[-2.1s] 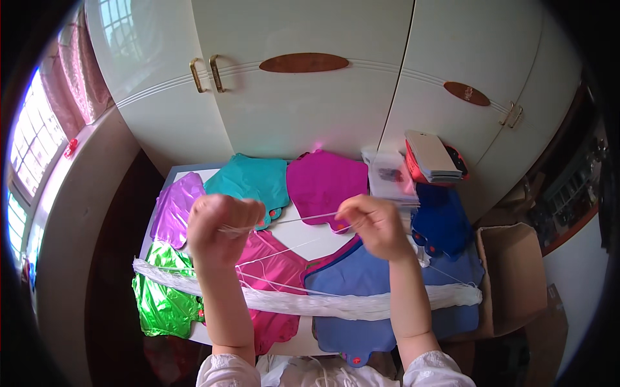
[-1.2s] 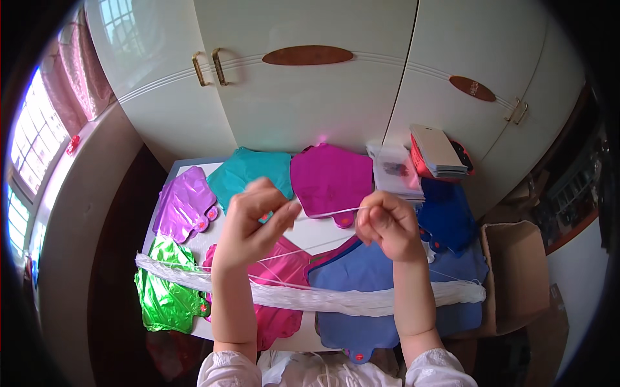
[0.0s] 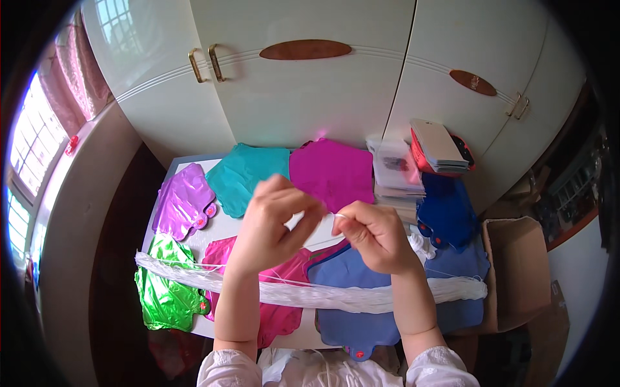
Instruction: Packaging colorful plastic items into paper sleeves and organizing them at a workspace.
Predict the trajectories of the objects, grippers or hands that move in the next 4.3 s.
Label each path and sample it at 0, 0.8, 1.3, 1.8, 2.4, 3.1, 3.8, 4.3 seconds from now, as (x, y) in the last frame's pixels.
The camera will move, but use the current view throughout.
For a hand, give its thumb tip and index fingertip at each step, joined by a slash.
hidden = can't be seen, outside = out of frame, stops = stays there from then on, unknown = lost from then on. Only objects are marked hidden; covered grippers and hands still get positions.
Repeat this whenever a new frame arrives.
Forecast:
white string: (327, 213) (318, 223) (302, 180) (305, 175) (316, 175) (322, 198) (326, 194) (333, 195)
left hand: (315, 214)/(317, 205) (301, 230)/(319, 223) (297, 198)/(307, 183) (297, 183)/(303, 198) (322, 202)/(327, 197) (308, 215)/(322, 203) (314, 205)/(325, 194) (323, 211)/(332, 195)
right hand: (338, 225)/(339, 226) (333, 222)/(332, 225) (321, 237)/(315, 243) (322, 237)/(322, 243) (321, 233)/(321, 233) (326, 239)/(326, 239) (337, 221)/(333, 222) (340, 213)/(338, 207)

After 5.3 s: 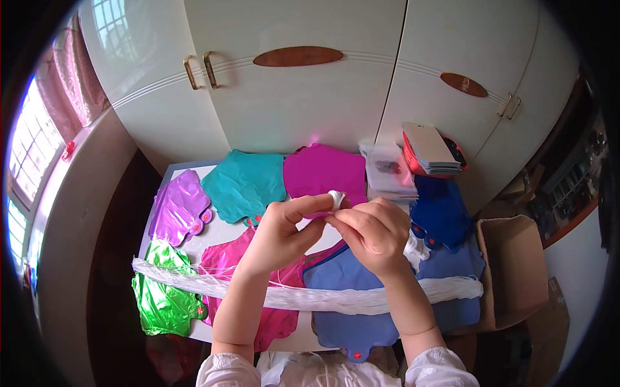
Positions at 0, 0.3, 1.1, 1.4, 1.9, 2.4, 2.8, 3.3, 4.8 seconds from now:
white string: (336, 200) (340, 207) (333, 216) (326, 220) (294, 195) (284, 214) stops
white string: hidden hidden hidden hidden (273, 264) (273, 264) (273, 264) (268, 261) (326, 219)
left hand: (320, 218)/(333, 200) (335, 223)/(337, 212) (331, 218)/(335, 222) (328, 226)/(320, 220) (269, 179)/(261, 180) (208, 170)/(212, 168) (212, 169)/(217, 169) (238, 175)/(241, 171) (295, 217)/(299, 224)
right hand: (331, 215)/(342, 215) (339, 211)/(348, 209) (340, 221)/(333, 207) (333, 219)/(330, 213) (302, 189)/(297, 185) (285, 210)/(286, 208) (284, 226)/(285, 223) (276, 260)/(284, 259) (363, 196)/(360, 202)

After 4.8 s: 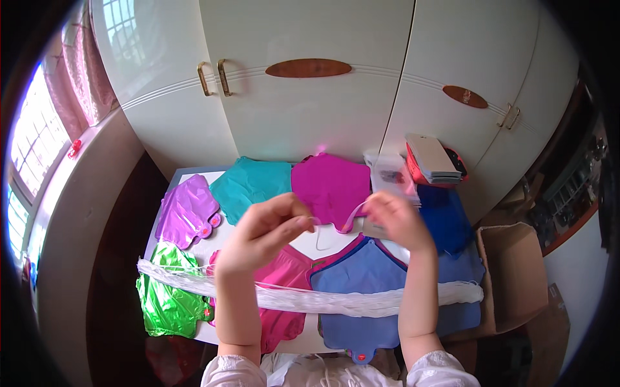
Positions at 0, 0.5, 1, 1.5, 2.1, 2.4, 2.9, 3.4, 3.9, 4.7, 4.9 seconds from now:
white string: (334, 224) (342, 228) (281, 207) (309, 255) (333, 210) (360, 236) (343, 207) (348, 254) (311, 198) (342, 254) (315, 198)
left hand: (309, 220)/(313, 226) (332, 220)/(336, 213) (147, 182)/(155, 181) (243, 217)/(252, 218) (327, 208)/(334, 199) (346, 243)/(355, 235) (339, 227)/(349, 220) (337, 257)/(350, 255) (314, 204)/(324, 202) (321, 252)/(333, 251) (322, 214)/(331, 205)
right hand: (370, 202)/(367, 208) (324, 250)/(312, 239) (392, 232)/(391, 240) (375, 213)/(377, 188) (342, 225)/(334, 228) (365, 217)/(362, 217) (336, 239)/(335, 236) (353, 237)/(349, 240) (323, 257)/(323, 256) (367, 239)/(364, 244) (334, 251)/(332, 252)

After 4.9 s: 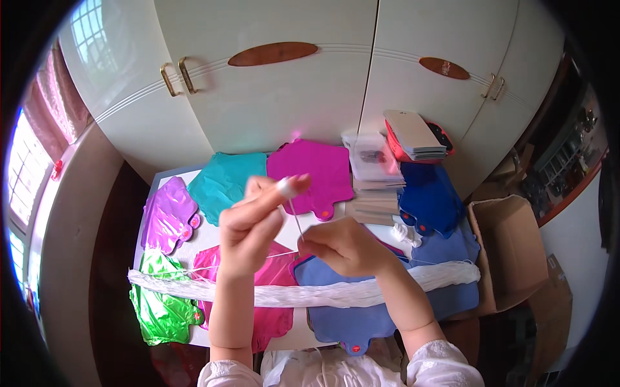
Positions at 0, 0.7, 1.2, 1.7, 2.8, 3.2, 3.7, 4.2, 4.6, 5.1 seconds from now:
white string: (286, 189) (302, 197) (305, 208) (319, 239) (301, 193) (306, 199) (325, 229) (326, 224) (315, 203) (315, 209)
left hand: (287, 207)/(296, 196) (294, 209)/(300, 204) (299, 218)/(308, 214) (309, 246)/(324, 243) (300, 208)/(305, 200) (301, 208)/(308, 198) (315, 229)/(323, 227) (317, 230)/(327, 225) (309, 217)/(316, 203) (315, 213)/(321, 216)
right hand: (308, 245)/(307, 245) (317, 244)/(315, 245) (311, 229)/(307, 231) (336, 212)/(332, 218) (310, 232)/(306, 236) (314, 229)/(312, 227) (329, 203)/(329, 204) (334, 200)/(332, 199) (327, 211)/(327, 205) (322, 207)/(320, 203)

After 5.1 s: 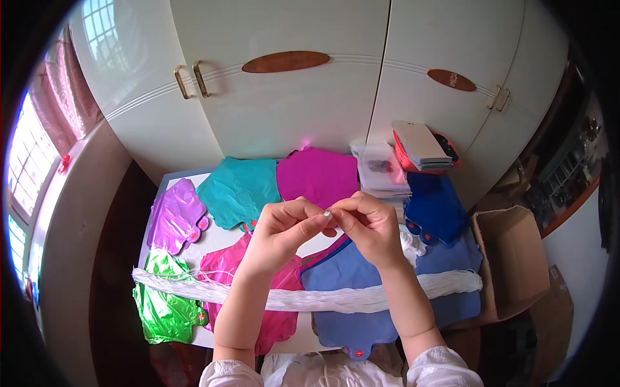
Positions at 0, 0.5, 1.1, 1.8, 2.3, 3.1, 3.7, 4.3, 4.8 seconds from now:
white string: (327, 215) (324, 214) (317, 230) (282, 206) (283, 215) stops
left hand: (326, 219)/(331, 222) (315, 215)/(326, 216) (313, 224)/(312, 214) (236, 188)/(234, 185) (240, 186)/(237, 185) (244, 188)/(242, 186) (269, 288)/(274, 278) (289, 307)/(291, 294) (293, 310)/(298, 295)
right hand: (332, 213)/(331, 210) (329, 229)/(327, 207) (324, 229)/(320, 219) (283, 201)/(286, 201) (283, 211)/(286, 209) (277, 257)/(279, 255) (308, 289)/(309, 287) (315, 292)/(317, 290) (317, 280)/(317, 279)

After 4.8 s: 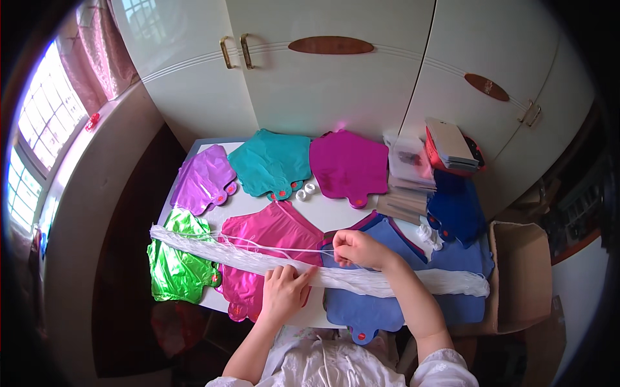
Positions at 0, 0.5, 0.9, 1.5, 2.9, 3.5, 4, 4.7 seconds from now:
white string: (305, 251) (329, 267) (315, 257) (359, 229) (238, 254) (318, 280) (288, 253) (320, 298)
left hand: (307, 283)/(315, 268) (324, 286)/(323, 266) (328, 291)/(324, 269) (307, 281)/(293, 257) (98, 198)/(106, 204) (422, 310)/(424, 299) (157, 215)/(162, 213) (294, 297)/(301, 299)
right hand: (336, 255)/(336, 255) (339, 262)/(341, 262) (345, 255)/(347, 257) (451, 215)/(444, 220) (344, 277)/(345, 276) (321, 292)/(311, 264) (396, 269)/(393, 283) (344, 306)/(336, 310)

